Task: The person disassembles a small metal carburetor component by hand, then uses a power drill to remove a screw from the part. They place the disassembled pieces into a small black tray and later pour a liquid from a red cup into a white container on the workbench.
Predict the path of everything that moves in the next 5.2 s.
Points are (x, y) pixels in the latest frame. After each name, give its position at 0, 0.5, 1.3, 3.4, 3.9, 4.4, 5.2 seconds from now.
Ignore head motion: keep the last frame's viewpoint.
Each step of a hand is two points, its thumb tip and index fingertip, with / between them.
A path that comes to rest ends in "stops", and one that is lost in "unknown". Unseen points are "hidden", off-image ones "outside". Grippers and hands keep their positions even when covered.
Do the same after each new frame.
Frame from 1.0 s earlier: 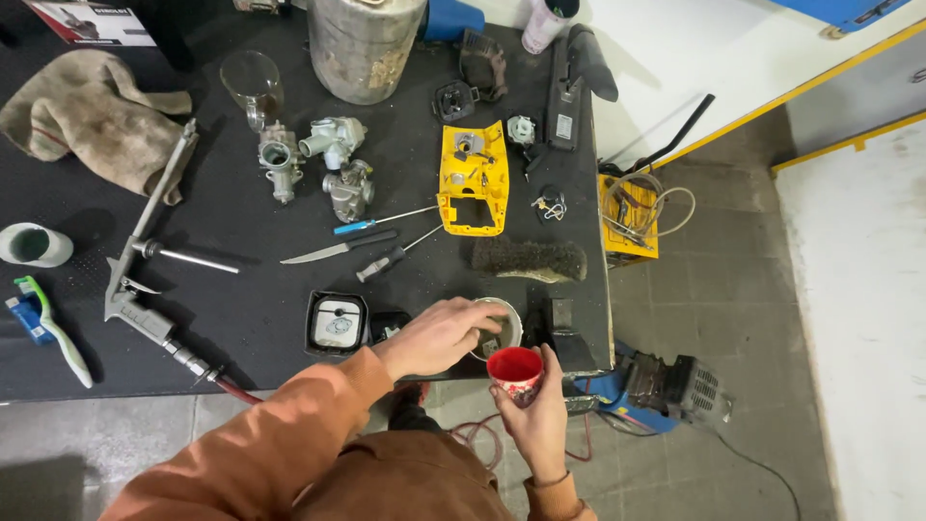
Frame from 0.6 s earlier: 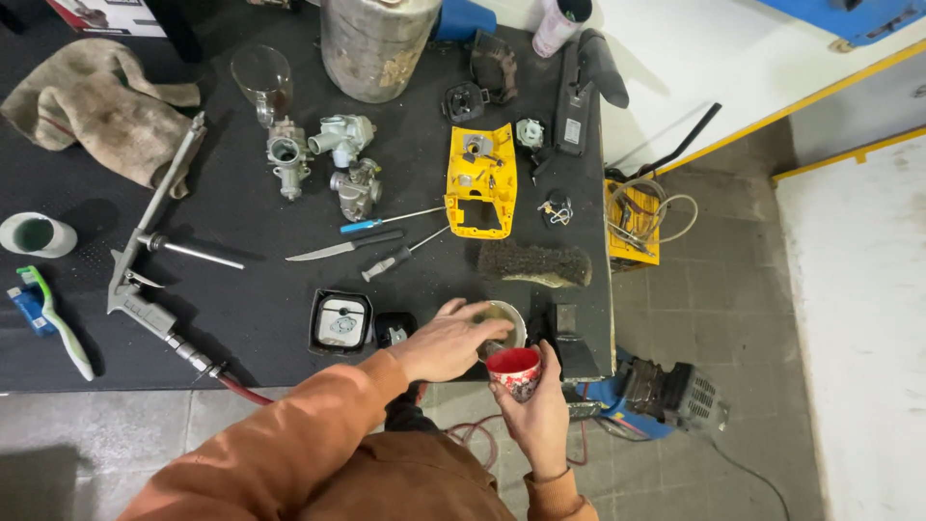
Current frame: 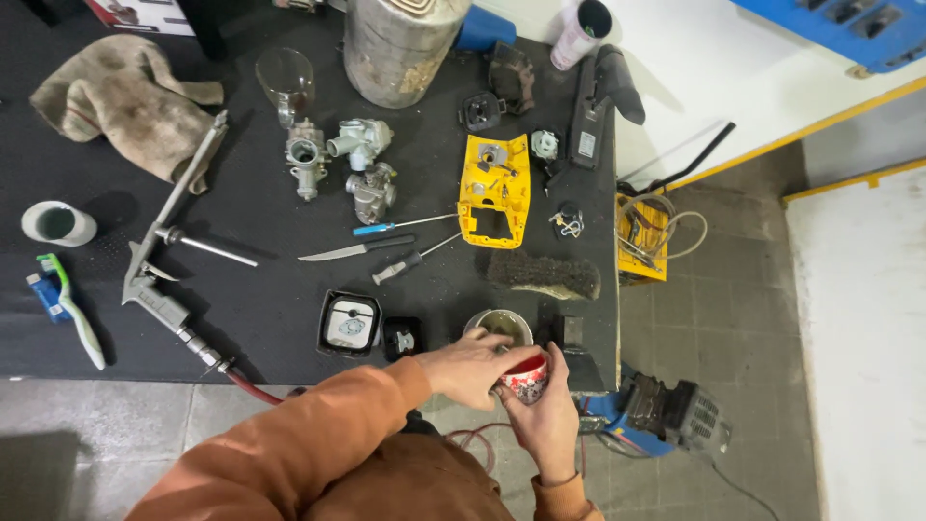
red plastic cup with patterned outside: (525, 376) (520, 375) (519, 365) hidden hidden hidden outside
small dark carburetor part: hidden hidden hidden hidden (275, 324) outside outside
left hand: (487, 404)/(537, 349) (490, 409)/(532, 354) (504, 404)/(521, 364) unknown
right hand: (498, 391)/(556, 345) (493, 389)/(549, 337) (497, 380)/(535, 319) unknown

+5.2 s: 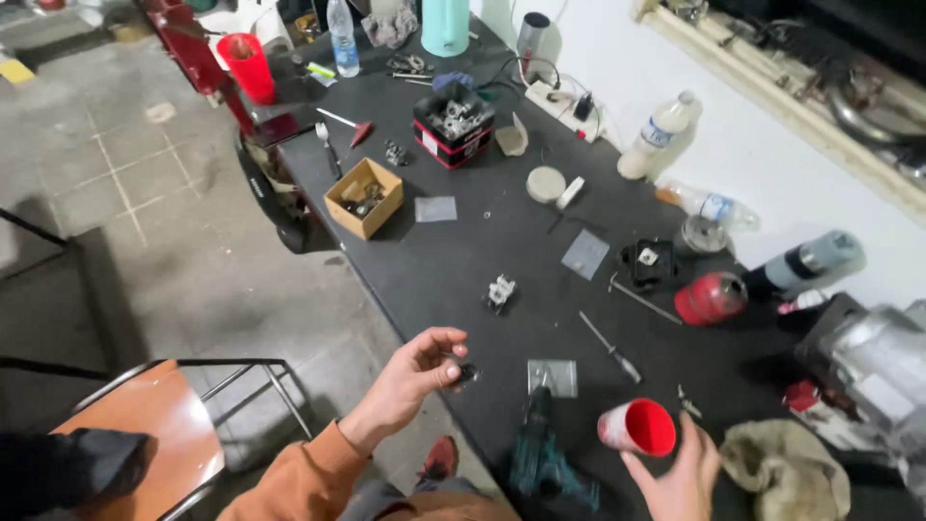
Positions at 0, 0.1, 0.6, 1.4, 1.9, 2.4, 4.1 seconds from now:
red plastic cup with patterned outside: (638, 428) (630, 450) (635, 479) stops
small dark carburetor part: (463, 375) (479, 358) (502, 364) outside outside outside hidden
left hand: (457, 365)/(463, 337) (471, 350)/(480, 323) (493, 356)/(520, 348) outside outside outside unknown
right hand: (629, 444)/(684, 408) (626, 451)/(679, 420) (496, 377)/(519, 362) outside outside outside outside

